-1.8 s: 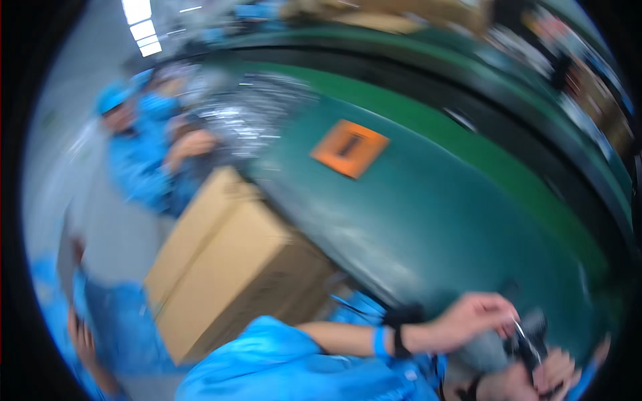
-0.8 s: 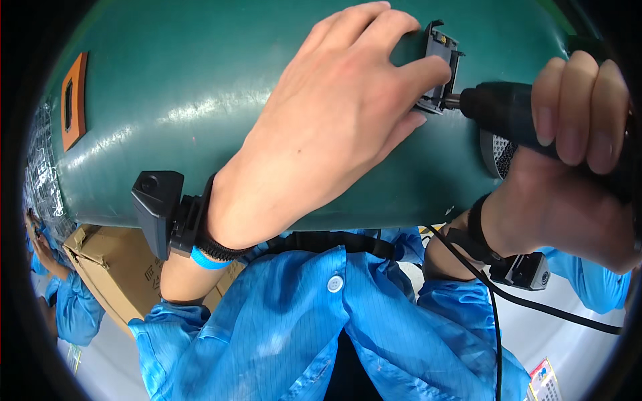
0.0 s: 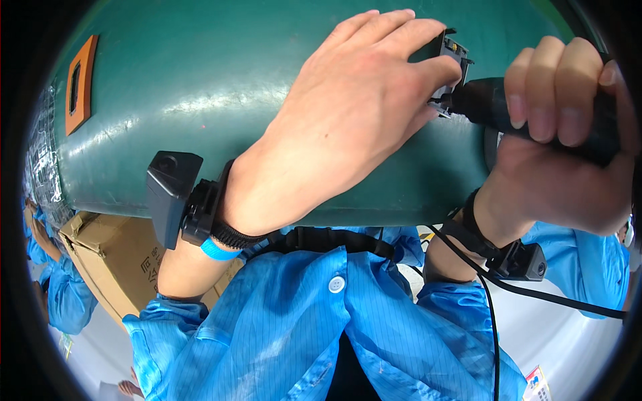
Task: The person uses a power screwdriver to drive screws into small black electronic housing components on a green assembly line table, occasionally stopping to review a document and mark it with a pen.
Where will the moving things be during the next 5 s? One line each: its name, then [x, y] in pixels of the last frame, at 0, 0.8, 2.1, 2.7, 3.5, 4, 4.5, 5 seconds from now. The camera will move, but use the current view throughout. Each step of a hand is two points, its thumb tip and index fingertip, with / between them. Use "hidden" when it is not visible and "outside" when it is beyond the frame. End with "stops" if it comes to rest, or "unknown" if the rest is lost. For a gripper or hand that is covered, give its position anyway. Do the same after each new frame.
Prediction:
black power screwdriver: [532, 112] [613, 254] hidden hidden hidden [235, 86] [116, 128] [150, 72]
white printed document: hidden hidden hidden hidden hidden hidden [71, 301] [92, 275]
left hand: [418, 97]/[441, 72] [417, 27]/outside [146, 354]/[110, 313] [104, 206]/[100, 174] [174, 312]/[160, 356] [126, 297]/[121, 298] [140, 272]/[127, 275] [145, 267]/[130, 272]

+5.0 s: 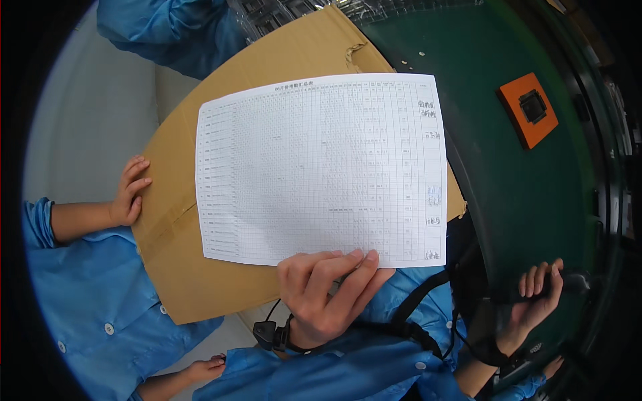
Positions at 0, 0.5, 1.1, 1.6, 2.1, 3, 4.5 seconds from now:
black power screwdriver: [542, 286] [539, 292] [531, 277] [529, 278] [535, 277] [538, 283] [530, 285]
white printed document: [321, 170] [334, 174] [252, 193] [257, 193] [271, 183] [241, 180] [289, 164]
left hand: [382, 273]/[372, 260] [400, 261]/[397, 252] [370, 266]/[369, 250] [377, 263]/[368, 245] [396, 269]/[388, 246] [313, 232]/[272, 199] [329, 231]/[295, 188]
right hand: [557, 266]/[553, 268] [564, 270]/[560, 269] [555, 250]/[552, 263] [552, 252]/[549, 272] [555, 250]/[551, 267] [562, 257]/[557, 258] [553, 259]/[548, 264]

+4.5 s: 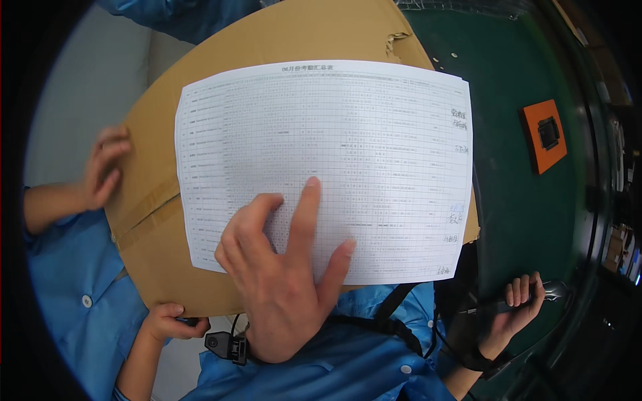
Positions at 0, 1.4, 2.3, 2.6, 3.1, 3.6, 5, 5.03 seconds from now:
white printed document: [323, 170] [324, 168] [331, 168] [326, 167] [320, 168] [334, 167] [299, 264] [306, 278]
left hand: [345, 240]/[312, 189] [408, 257]/[413, 217] [416, 260]/[431, 224] [406, 250]/[420, 214] [423, 249]/[432, 213] [410, 248]/[427, 213] [410, 231]/[412, 199] [411, 235]/[414, 204]

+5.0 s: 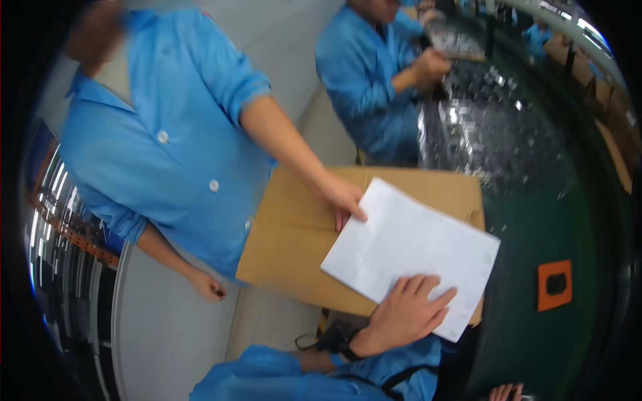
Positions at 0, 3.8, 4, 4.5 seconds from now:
white printed document: [411, 256] [424, 349] [424, 349] hidden
left hand: [440, 307]/[449, 288] outside outside outside

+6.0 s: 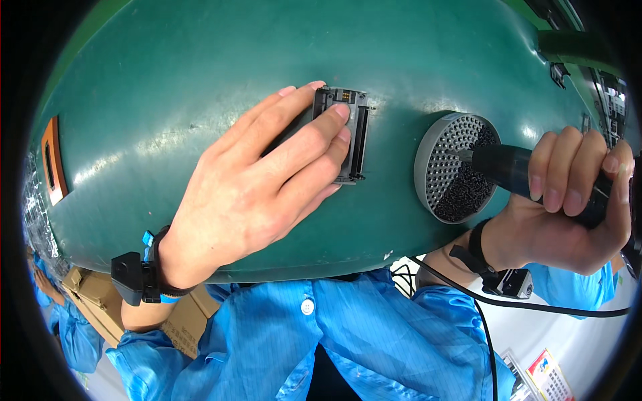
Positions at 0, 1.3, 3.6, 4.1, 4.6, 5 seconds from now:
black power screwdriver: [547, 178] [478, 108] hidden hidden [584, 50] [546, 39]
small black electronic housing: [341, 135] [361, 129] hidden hidden [356, 29] [359, 53]
left hand: [310, 185]/[339, 134] [329, 179]/[337, 158] [245, 221]/[225, 206] [350, 87]/[339, 69] [361, 80]/[359, 69] [340, 88]/[360, 49]

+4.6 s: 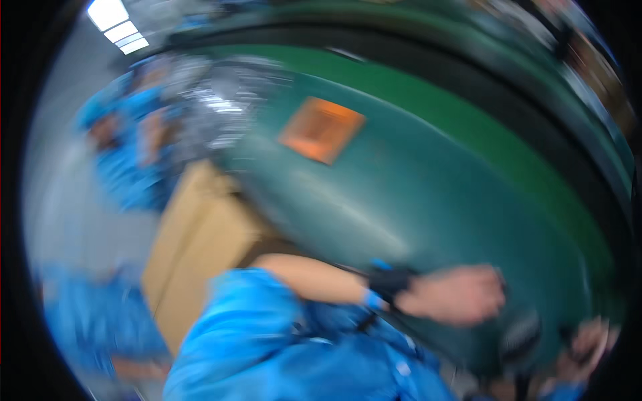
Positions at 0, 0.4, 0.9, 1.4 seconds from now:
black power screwdriver: [582, 341] [571, 333] [567, 325] [562, 330]
small black electronic housing: [498, 284] [488, 298] [493, 293] [494, 295]
left hand: [477, 312]/[481, 306] [466, 310]/[490, 298] [469, 306]/[496, 292] [468, 309]/[496, 293]

